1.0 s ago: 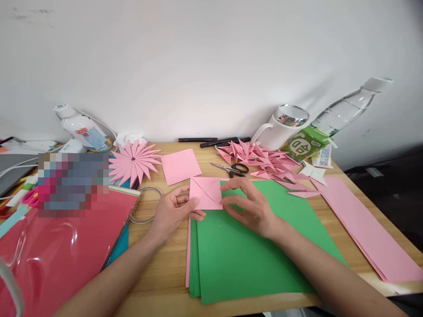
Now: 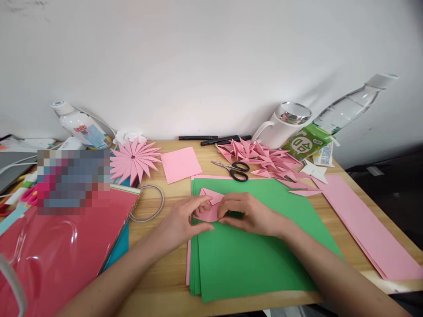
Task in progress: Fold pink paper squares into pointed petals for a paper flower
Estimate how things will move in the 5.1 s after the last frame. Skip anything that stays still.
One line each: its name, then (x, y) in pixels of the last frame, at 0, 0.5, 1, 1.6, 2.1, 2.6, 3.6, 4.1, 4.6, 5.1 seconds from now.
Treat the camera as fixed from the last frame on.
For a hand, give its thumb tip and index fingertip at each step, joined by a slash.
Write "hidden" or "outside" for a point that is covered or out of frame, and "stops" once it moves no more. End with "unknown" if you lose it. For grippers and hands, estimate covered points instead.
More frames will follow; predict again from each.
left hand: (212, 224)/(215, 207) (209, 217)/(216, 208) (209, 219)/(216, 212) (218, 238)/(216, 227) (214, 245)/(217, 227) (214, 246)/(218, 227) (213, 234)/(216, 222) (213, 237)/(219, 223) (216, 238)/(221, 223) (205, 226)/(207, 225)
right hand: (222, 221)/(221, 223) (220, 215)/(220, 219) (213, 209)/(208, 207) (213, 207)/(208, 208) (213, 206)/(208, 208) (213, 205)/(209, 208) (216, 209)/(219, 212) (219, 210)/(222, 211) (225, 211)/(227, 212) (225, 206)/(228, 209)

